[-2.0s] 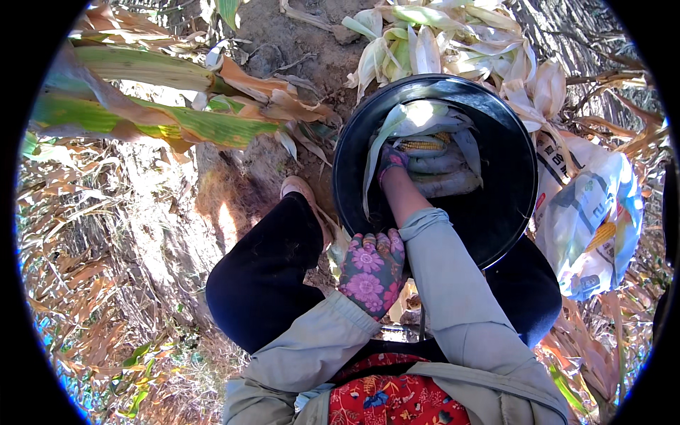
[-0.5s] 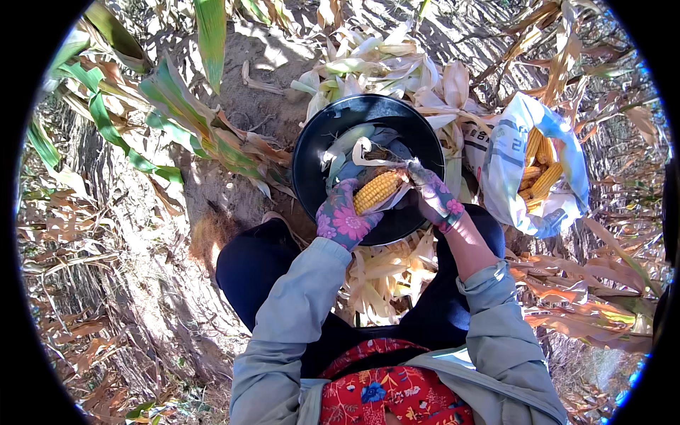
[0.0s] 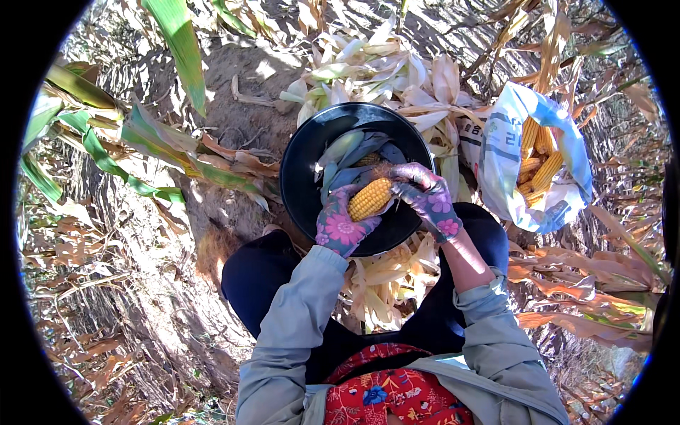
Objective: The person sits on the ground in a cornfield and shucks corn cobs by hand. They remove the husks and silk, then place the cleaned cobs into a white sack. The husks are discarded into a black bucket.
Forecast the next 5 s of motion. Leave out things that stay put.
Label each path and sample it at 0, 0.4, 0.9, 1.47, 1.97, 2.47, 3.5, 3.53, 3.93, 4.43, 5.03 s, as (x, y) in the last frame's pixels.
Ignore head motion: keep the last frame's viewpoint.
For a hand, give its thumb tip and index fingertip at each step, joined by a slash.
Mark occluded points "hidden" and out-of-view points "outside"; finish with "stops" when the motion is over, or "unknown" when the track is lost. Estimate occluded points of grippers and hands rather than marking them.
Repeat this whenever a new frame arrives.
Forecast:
yellow corn cob: (370, 199) (378, 199) (337, 187) (306, 192) (348, 187) (367, 146) (342, 177) (347, 175) (354, 190) (369, 182) (349, 181)
tuft of brown corn silk: (382, 172) (392, 175) (396, 180) (464, 173) (377, 151) (158, 263) hidden hidden hidden hidden (185, 258)
pale corn husk piece: (384, 216) (383, 224) (380, 206) (345, 219) hidden hidden hidden hidden hidden hidden hidden
left hand: (379, 218)/(355, 188) (381, 207)/(371, 193) (327, 184)/(341, 168) (305, 183)/(303, 181) (355, 193)/(345, 186) (381, 189)/(371, 182) (357, 182)/(357, 176) (354, 180)/(358, 174) (368, 197)/(356, 186) (387, 197)/(375, 188) (348, 189)/(352, 184)
right hand: (394, 186)/(391, 174) (406, 185)/(403, 176) (420, 190)/(418, 180) (500, 172)/(500, 161) (403, 135)/(392, 116) (155, 261)/(147, 252) (241, 154)/(240, 144) (258, 140)/(258, 131) (330, 103)/(334, 108) (121, 216)/(120, 211) (196, 248)/(181, 235)

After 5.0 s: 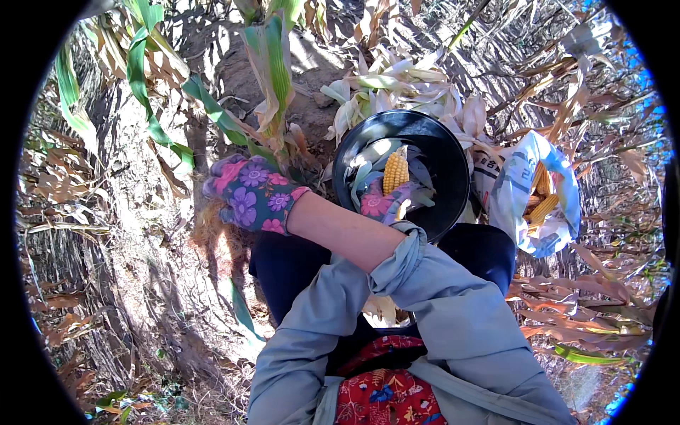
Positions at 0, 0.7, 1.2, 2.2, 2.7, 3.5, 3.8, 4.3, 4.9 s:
yellow corn cob: (395, 177) (409, 191) (452, 197) hidden hidden hidden hidden hidden hidden
corn cob with dark-tipped dry husk: (422, 201) (422, 201) (422, 201) (422, 201) (381, 203) (435, 205) (433, 207) (438, 222) (422, 211)
left hand: (397, 184)/(393, 182) (410, 183)/(416, 181) (435, 232)/(433, 219) (411, 299)/(418, 273) (420, 270)/(413, 264) (419, 231)/(401, 185) (439, 233)/(417, 203) (444, 245)/(419, 208) (435, 214)/(417, 200)
right hand: (229, 209)/(212, 191) (423, 179)/(414, 171) (466, 191)/(448, 185) (543, 185)/(541, 182) (369, 193)/(361, 181) (458, 179)/(448, 180) (469, 192)/(458, 189) (453, 219)/(449, 211) (455, 217)/(445, 205)

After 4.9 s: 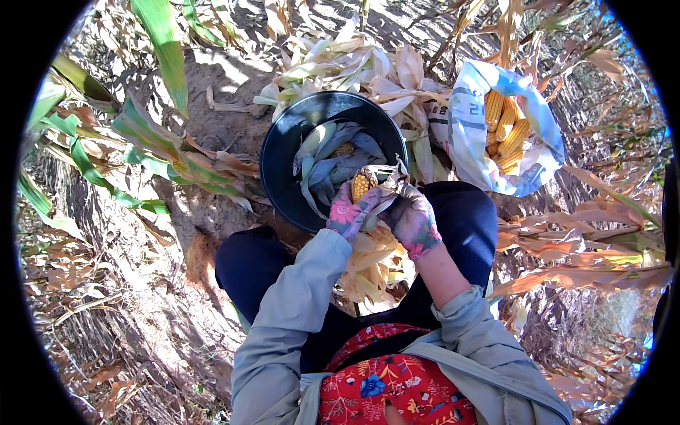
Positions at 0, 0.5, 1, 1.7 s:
corn cob with dark-tipped dry husk: (364, 188) (371, 197) (376, 202) (357, 191)
left hand: (377, 188)/(361, 177) (388, 207)/(359, 186) (391, 214)/(372, 187) (354, 183)/(348, 177)
right hand: (402, 184)/(388, 175) (392, 189)/(383, 181) (391, 179)/(390, 176) (400, 177)/(398, 186)

